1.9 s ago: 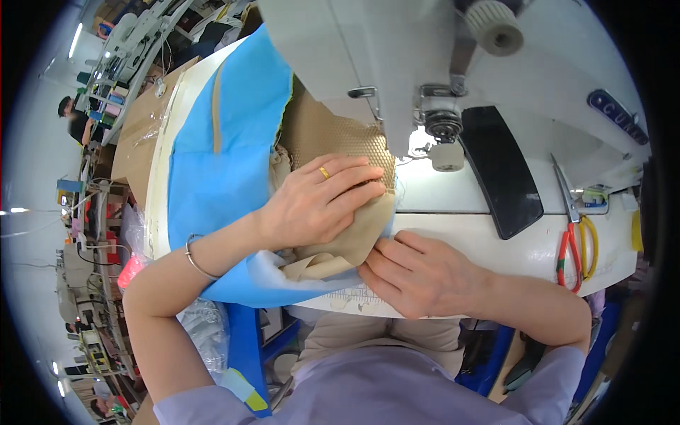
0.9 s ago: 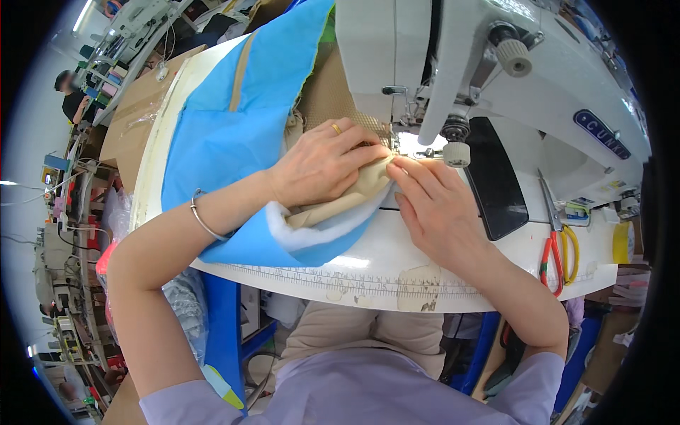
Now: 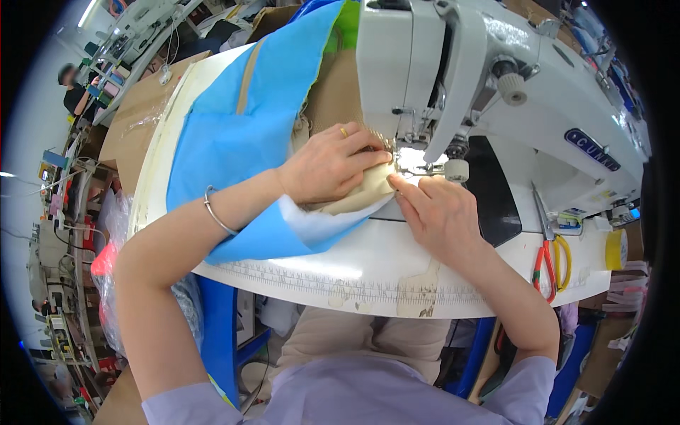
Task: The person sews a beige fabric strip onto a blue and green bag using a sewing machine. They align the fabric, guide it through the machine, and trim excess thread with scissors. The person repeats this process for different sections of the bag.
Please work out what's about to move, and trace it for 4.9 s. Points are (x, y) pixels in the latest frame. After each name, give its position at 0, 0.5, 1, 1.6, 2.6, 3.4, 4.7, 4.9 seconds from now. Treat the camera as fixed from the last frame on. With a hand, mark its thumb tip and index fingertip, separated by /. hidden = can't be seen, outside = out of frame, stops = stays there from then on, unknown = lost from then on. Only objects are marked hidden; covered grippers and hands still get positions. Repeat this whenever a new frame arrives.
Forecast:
blue bag with beige fabric panel: (276, 133) (279, 136) (260, 150) (162, 149) (272, 235) (294, 217) (297, 206) (294, 203)
left hand: (361, 172)/(385, 158) (368, 169)/(392, 155) (226, 95)/(227, 71) unknown
right hand: (402, 198)/(396, 180) (406, 196)/(398, 178) (414, 197)/(403, 173) (332, 284)/(334, 216) (345, 339)/(345, 321) (312, 343)/(334, 354) (347, 346)/(363, 340) (382, 305)/(383, 288)

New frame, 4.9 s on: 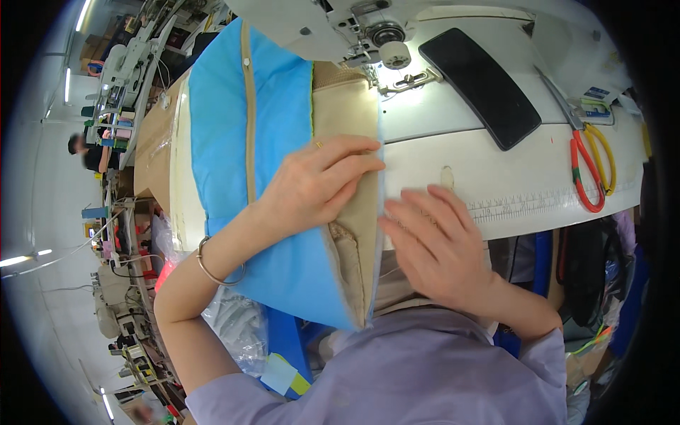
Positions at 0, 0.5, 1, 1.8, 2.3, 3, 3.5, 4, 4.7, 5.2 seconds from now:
blue bag with beige fabric panel: (285, 159) (286, 166) (284, 153) (277, 130) (240, 194) (290, 163) (283, 196) (289, 195) (298, 194) (305, 190)
left hand: (349, 176)/(376, 164) (350, 174)/(378, 152) (360, 180)/(387, 155) (284, 201)/(312, 183) (307, 253)/(333, 241) (362, 237)/(390, 208) (297, 157)/(311, 122) (357, 177)/(383, 154) (354, 194)/(386, 177) (347, 142)/(383, 131)
right hand: (402, 240)/(396, 220) (408, 233)/(391, 204) (395, 252)/(391, 222) (391, 189)/(390, 163) (304, 349)/(307, 340) (381, 313)/(384, 303) (353, 286)/(361, 288) (352, 314)/(364, 313) (368, 345)/(360, 335) (369, 309)/(362, 298)

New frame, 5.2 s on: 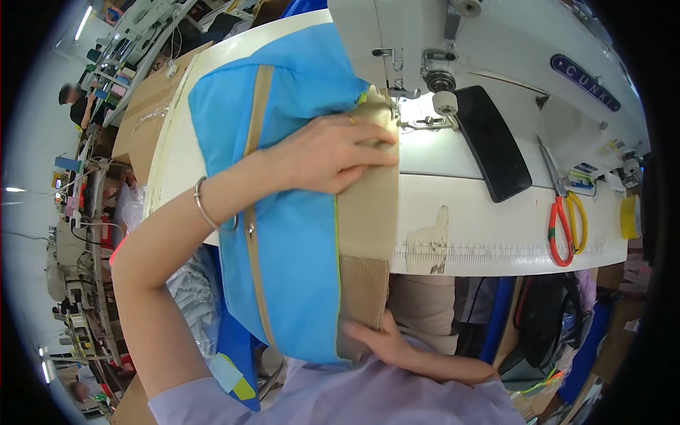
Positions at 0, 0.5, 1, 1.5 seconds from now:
blue bag with beige fabric panel: (303, 197) (295, 198) (299, 189) (302, 169)
left hand: (355, 161)/(392, 160) (354, 222)/(383, 205) (354, 244)/(384, 234) (364, 188)/(394, 186)
right hand: (340, 324)/(333, 313) (329, 327)/(329, 321) (340, 340)/(335, 333) (351, 301)/(347, 302)

